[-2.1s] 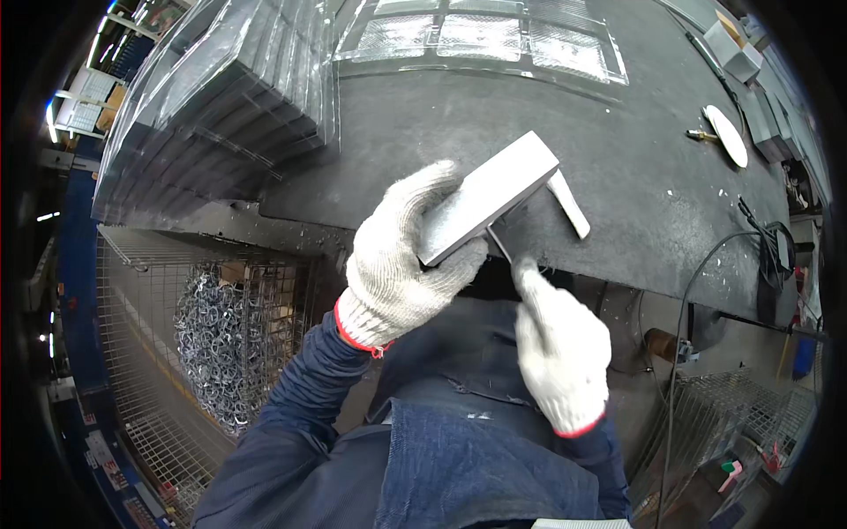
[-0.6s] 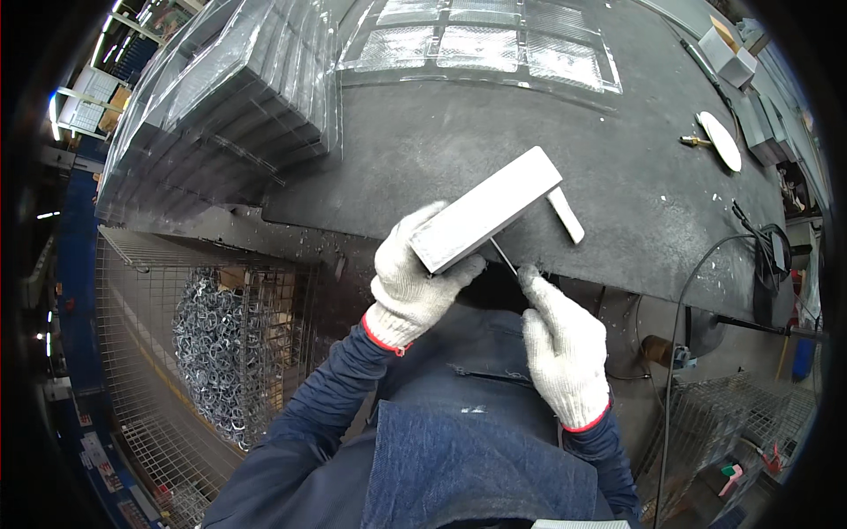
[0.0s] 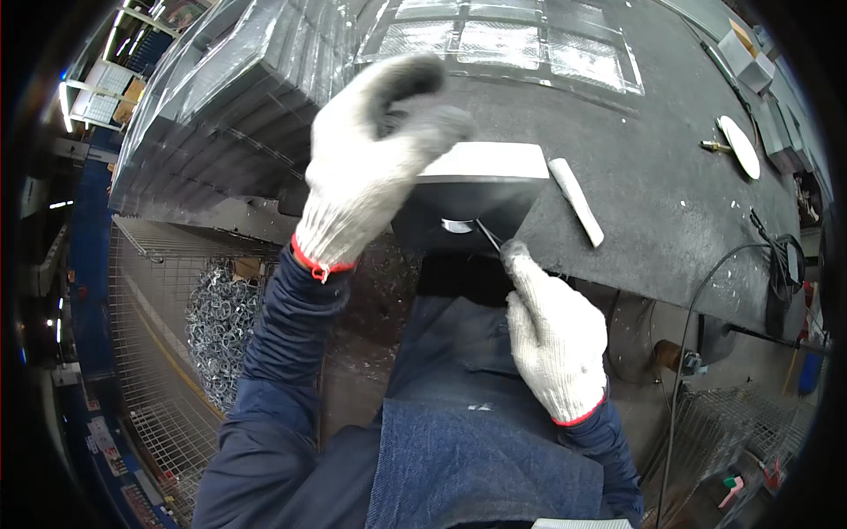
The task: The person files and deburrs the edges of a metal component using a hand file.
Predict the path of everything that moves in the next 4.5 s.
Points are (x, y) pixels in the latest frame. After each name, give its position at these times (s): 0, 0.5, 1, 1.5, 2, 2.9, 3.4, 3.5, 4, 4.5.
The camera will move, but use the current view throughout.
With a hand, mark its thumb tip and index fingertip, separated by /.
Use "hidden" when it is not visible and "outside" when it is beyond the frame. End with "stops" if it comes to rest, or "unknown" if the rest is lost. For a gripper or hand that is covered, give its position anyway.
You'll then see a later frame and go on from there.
square pyramid-shaped metal cap: (470, 196) (455, 187) (480, 175) (486, 178) (490, 176) (491, 177) (493, 175) (490, 174) (495, 172) (495, 168)
flat hand file with dark handle: (506, 254) (497, 244) (534, 266) (514, 234) (515, 242) (503, 229) (507, 228) (511, 223) (579, 215) (628, 211)
left hand: (452, 115)/(430, 62) (436, 182)/(394, 125) (527, 150)/(507, 114) (530, 178)/(516, 120) (516, 175)/(530, 140) (509, 180)/(527, 146) (507, 188)/(533, 149) (506, 187)/(526, 145) (537, 176)/(536, 145) (537, 172)/(523, 118)
right hand: (511, 301)/(507, 251) (519, 286)/(517, 237) (550, 306)/(550, 262) (525, 279)/(527, 232) (524, 292)/(525, 246) (515, 274)/(516, 226) (512, 271)/(515, 223) (519, 261)/(523, 214) (522, 254)/(532, 209) (627, 244)/(643, 207)

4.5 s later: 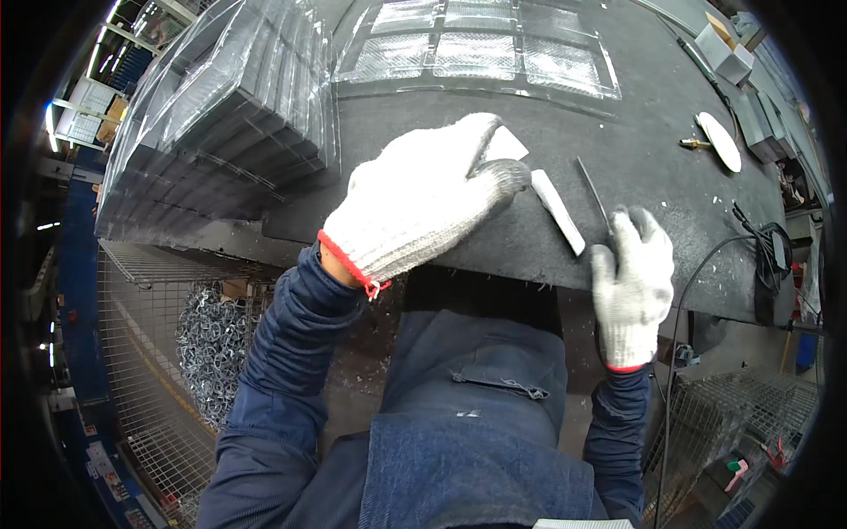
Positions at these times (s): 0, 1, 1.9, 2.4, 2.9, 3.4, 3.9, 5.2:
flat hand file with dark handle: (605, 218) (596, 154) stops
white folded sandpaper strip: (559, 212) (510, 255) (509, 246) (489, 240) (497, 248) (505, 257) (482, 235) (521, 246)
left hand: (511, 188)/(495, 134) (506, 183)/(494, 145) (511, 168)/(489, 137) (518, 197)/(508, 149) (530, 181)/(513, 154) (514, 197)/(504, 163) (512, 175)/(494, 143) (466, 214)/(444, 150)
right hand: (607, 248)/(621, 210) (531, 270)/(539, 257) (525, 265)/(538, 238) (494, 264)/(490, 228) (486, 253)/(489, 225) (517, 281)/(522, 262) (481, 240)/(478, 223) (522, 264)/(541, 234)

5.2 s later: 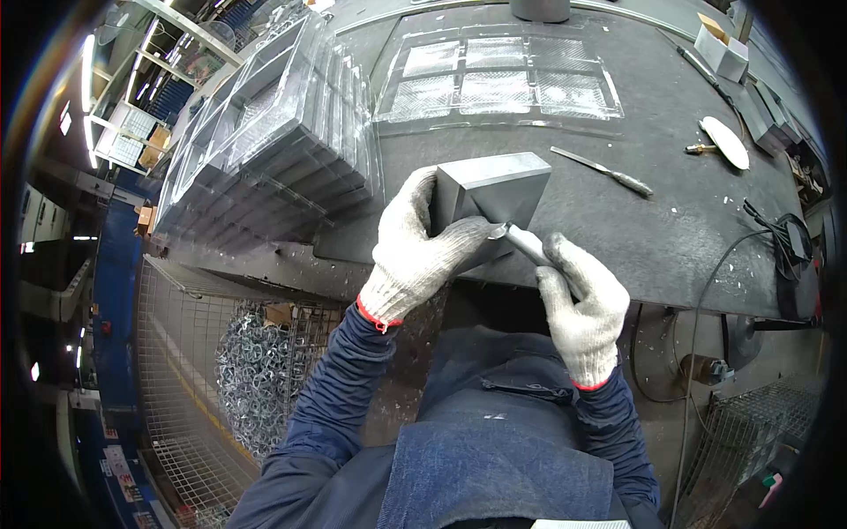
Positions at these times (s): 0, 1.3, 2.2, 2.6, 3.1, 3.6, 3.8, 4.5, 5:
square pyramid-shaped metal cap: (488, 205) (482, 212) (487, 222) (495, 224) (472, 217) (486, 204) (479, 211) (493, 185) (496, 207)
white folded sandpaper strip: (537, 253) (517, 268) (501, 264) (504, 280) (507, 299) (550, 220) (533, 224) (516, 226) (514, 252)
left hand: (488, 226)/(468, 175) (466, 249)/(447, 200) (467, 261)/(451, 209) (475, 259)/(460, 207) (453, 244)/(436, 200) (484, 238)/(459, 199) (442, 202)/(453, 189) (497, 206)/(485, 177) (498, 233)/(487, 198)
right hand: (541, 271)/(554, 242) (525, 294)/(526, 261) (516, 286)/(501, 257) (512, 291)/(502, 253) (524, 329)/(510, 296) (553, 252)/(556, 214) (536, 259)/(537, 224) (516, 258)/(521, 222) (511, 286)/(515, 252)

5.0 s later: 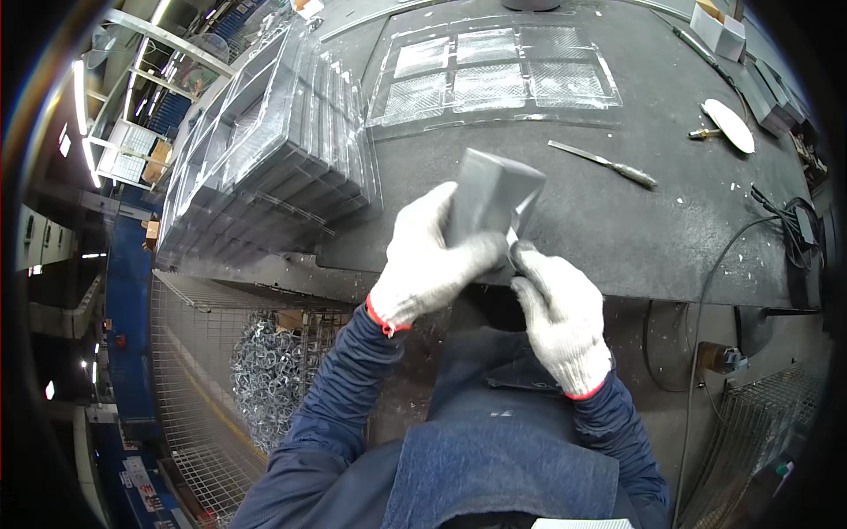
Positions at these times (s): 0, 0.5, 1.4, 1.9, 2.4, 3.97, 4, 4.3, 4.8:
square pyramid-shaped metal cap: (495, 212) (447, 212) (442, 216) (444, 202) (493, 217) (539, 231) stops
white folded sandpaper strip: (516, 257) (478, 238) (493, 229) (561, 199) (546, 142) (541, 282) (549, 279) (555, 285) (539, 287)
left hand: (498, 239)/(486, 202) (443, 224)/(439, 211) (433, 227)/(430, 212) (423, 246)/(418, 199) (473, 232)/(458, 178) (502, 270)/(502, 205) (500, 269)/(499, 205) (497, 268)/(489, 204) (498, 271)/(496, 210)
right hand: (515, 291)/(516, 257) (477, 277)/(480, 242) (497, 265)/(498, 233) (558, 224)/(560, 191) (554, 172)/(556, 141) (557, 308)/(552, 273) (564, 306)/(560, 274) (570, 312)/(570, 279) (534, 290)/(543, 268)

